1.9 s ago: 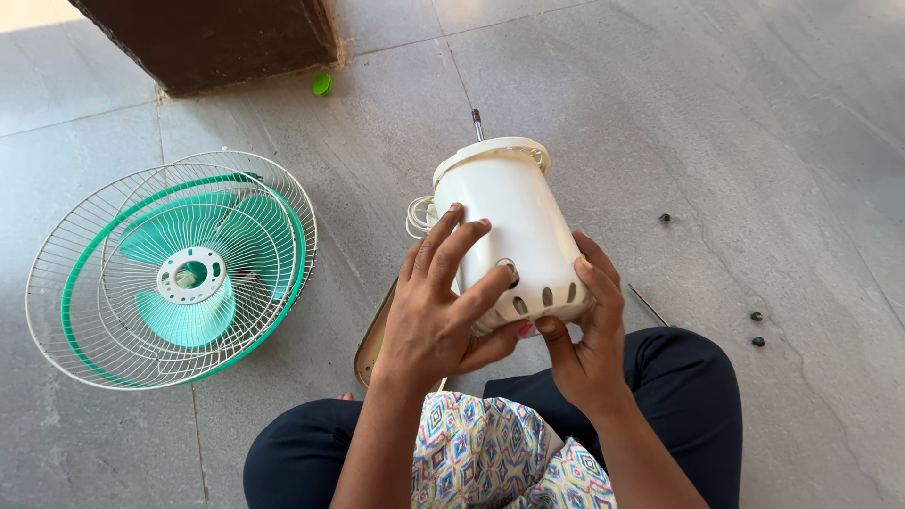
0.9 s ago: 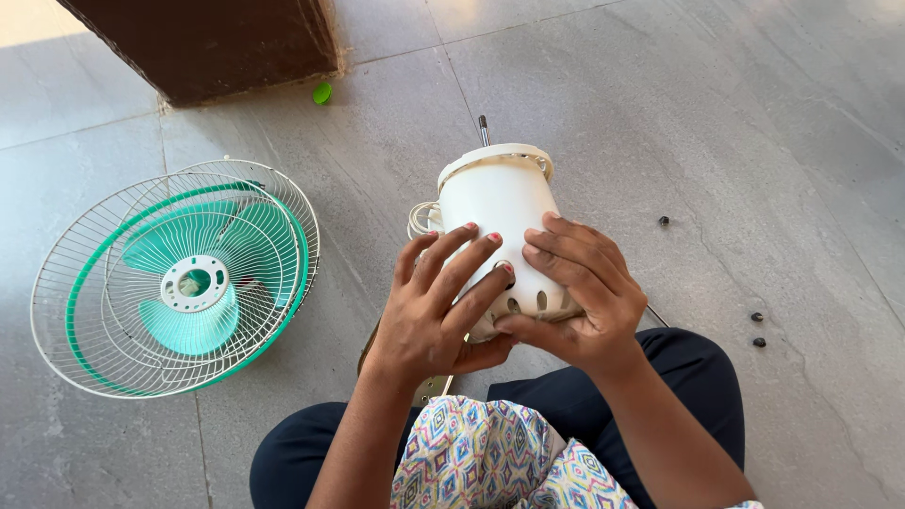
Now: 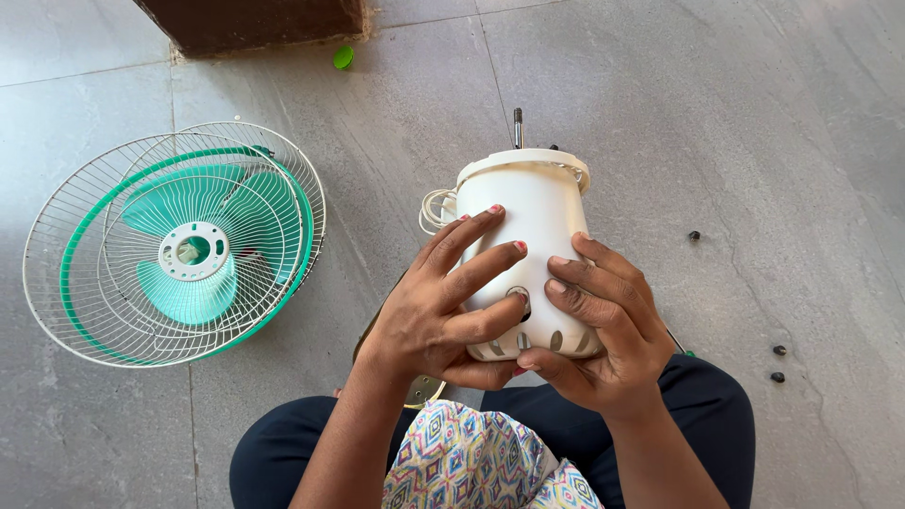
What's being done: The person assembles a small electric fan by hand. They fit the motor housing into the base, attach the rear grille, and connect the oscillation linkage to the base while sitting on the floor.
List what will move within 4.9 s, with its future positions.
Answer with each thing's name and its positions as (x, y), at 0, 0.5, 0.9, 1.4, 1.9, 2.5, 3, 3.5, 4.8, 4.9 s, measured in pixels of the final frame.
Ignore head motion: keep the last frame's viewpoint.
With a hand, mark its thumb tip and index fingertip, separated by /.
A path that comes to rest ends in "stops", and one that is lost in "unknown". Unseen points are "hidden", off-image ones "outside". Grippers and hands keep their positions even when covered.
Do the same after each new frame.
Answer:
white fan body (motor housing, stand and base): (526, 252) (521, 250) (519, 251) (524, 270) (529, 270) (529, 266) (532, 267) (530, 260) (535, 242) (537, 243)
left hand: (522, 355)/(523, 307) (518, 347)/(523, 305) (529, 351)/(528, 296) (522, 377)/(457, 231) (515, 380)/(485, 265) (517, 378)/(455, 228) (526, 376)/(455, 230) (519, 370)/(454, 228) (536, 354)/(478, 214) (544, 355)/(485, 218)
right hand: (515, 367)/(551, 293) (511, 351)/(551, 288) (524, 354)/(555, 281) (610, 355)/(608, 212) (603, 277)/(596, 183) (589, 299)/(592, 221) (610, 317)/(592, 213) (602, 316)/(603, 202) (590, 353)/(584, 189) (591, 359)/(586, 191)

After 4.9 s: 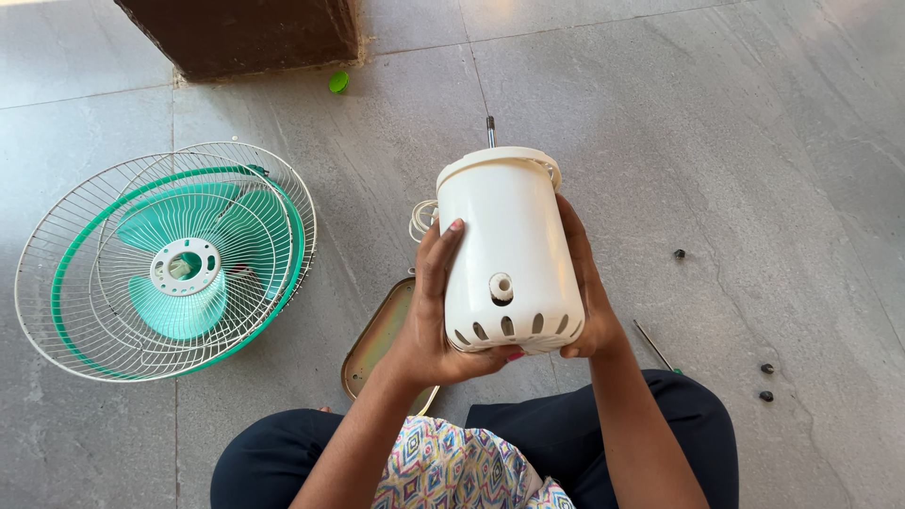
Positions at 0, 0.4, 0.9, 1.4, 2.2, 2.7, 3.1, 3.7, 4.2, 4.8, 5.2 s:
left hand: (516, 357)/(456, 225) (528, 352)/(499, 243) (537, 360)/(520, 280) (531, 376)/(517, 284) (533, 375)/(522, 285) (507, 307)/(461, 222) (519, 302)/(437, 204) (512, 294)/(416, 207) (506, 296)/(421, 216) (512, 294)/(434, 211) (549, 351)/(494, 233)
right hand: (559, 358)/(556, 201) (564, 352)/(559, 194) (570, 378)/(585, 185) (556, 359)/(558, 197) (563, 361)/(559, 203) (569, 360)/(564, 199) (572, 365)/(569, 200) (606, 331)/(591, 221) (525, 341)/(561, 226) (524, 344)/(562, 227) (527, 354)/(565, 223)

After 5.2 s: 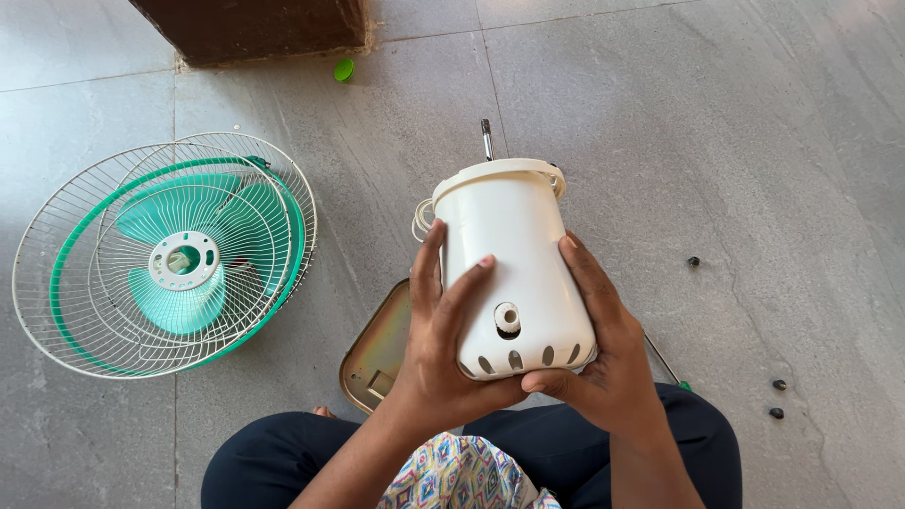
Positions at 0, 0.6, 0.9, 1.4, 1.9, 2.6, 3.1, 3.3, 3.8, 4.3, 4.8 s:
white fan body (motor housing, stand and base): (512, 266) (515, 263) (512, 263) (515, 268) (501, 277) (478, 305) (476, 356) (475, 349) (479, 344) (491, 343) (494, 340)
left hand: (545, 381)/(489, 257) (553, 380)/(519, 312) (556, 378)/(517, 312) (557, 378)/(516, 316) (547, 394)/(493, 329) (435, 400)/(399, 279) (398, 422)/(408, 312) (418, 416)/(400, 281) (436, 417)/(394, 279) (452, 417)/(395, 285) (451, 410)/(403, 285)
right hand: (520, 388)/(568, 245) (553, 393)/(574, 234) (554, 387)/(573, 235) (569, 380)/(572, 237) (606, 280)/(575, 176) (552, 305)/(552, 277) (515, 397)/(562, 367) (528, 396)/(601, 339) (593, 366)/(566, 271) (608, 370)/(577, 281) (618, 371)/(587, 275)

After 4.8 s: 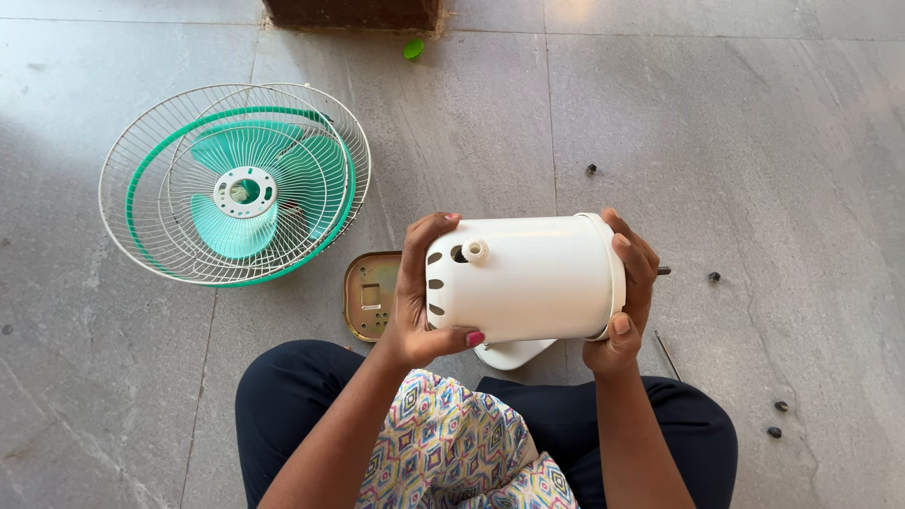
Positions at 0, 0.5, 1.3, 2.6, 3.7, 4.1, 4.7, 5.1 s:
white fan body (motor housing, stand and base): (522, 281) (512, 282) (510, 285) (514, 272) (538, 232) (518, 223) (487, 253) (499, 270)
left hand: (475, 337)/(451, 225) (464, 356)/(439, 217) (482, 355)/(421, 232) (608, 355)/(528, 250) (538, 314)/(505, 183) (530, 338)/(458, 209) (547, 366)/(454, 338) (550, 424)/(476, 406)
right hand: (626, 318)/(611, 239) (631, 294)/(649, 241) (604, 297)/(615, 252) (600, 328)/(589, 220) (585, 293)/(595, 240) (581, 278)/(576, 255) (558, 260)/(545, 256) (562, 257)/(553, 237)

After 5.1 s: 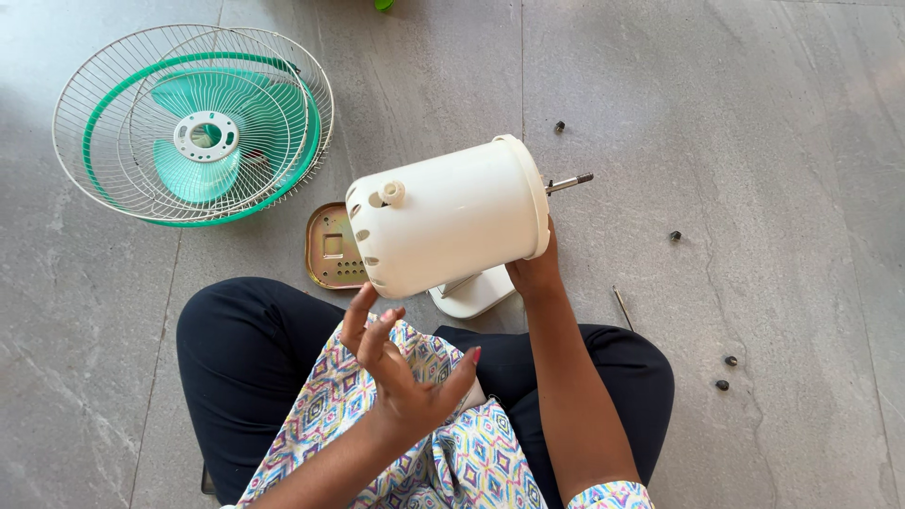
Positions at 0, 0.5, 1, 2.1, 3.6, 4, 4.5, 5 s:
white fan body (motor housing, stand and base): (450, 222) (468, 245) (455, 249) (459, 253) (447, 244) stops
left hand: (471, 350)/(386, 315) (498, 414)/(444, 382) (367, 166)/(421, 154) (385, 210)/(432, 204) (379, 277)/(398, 197) (374, 268)/(394, 193) stops
right hand: (510, 210)/(503, 191) (529, 223)/(523, 211) (544, 246)/(536, 217) (438, 342)/(559, 240) (514, 267)/(531, 241) (506, 258)/(516, 245) (497, 268)/(513, 240) (402, 333)/(549, 250)

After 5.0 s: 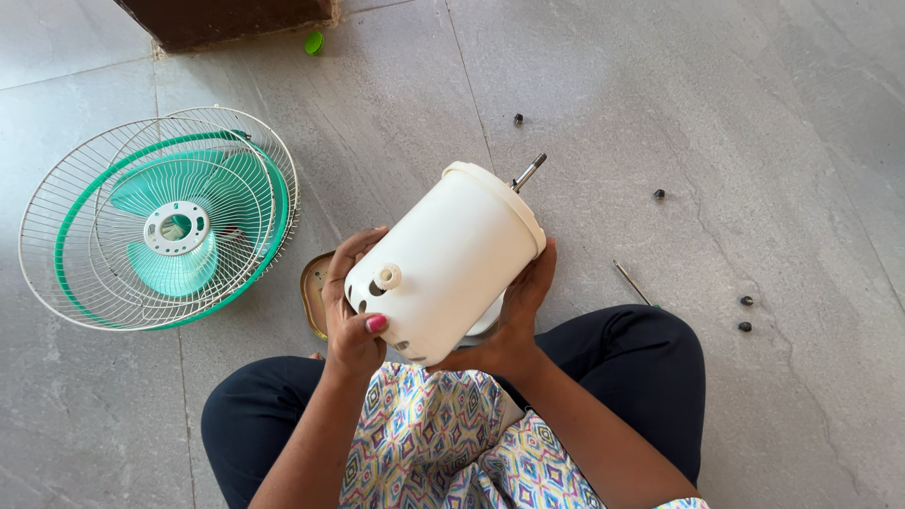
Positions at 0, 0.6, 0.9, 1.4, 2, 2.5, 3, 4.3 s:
white fan body (motor housing, stand and base): (445, 264) (454, 268) (458, 270) (464, 273) (458, 269) (434, 294) (415, 302) (540, 204)
left hand: (384, 314)/(381, 232) (399, 325)/(398, 232) (372, 316)/(401, 224) (536, 175)/(486, 160) (496, 193)/(498, 184) (485, 253)/(473, 245) (437, 259)/(414, 270) (425, 254)/(433, 250)
right hand: (427, 367)/(549, 245) (408, 359)/(517, 288) (415, 355)/(519, 289) (422, 364)/(531, 286) (527, 271)/(560, 227) (515, 234)/(541, 246) (508, 223)/(507, 219) (638, 164)/(648, 172)

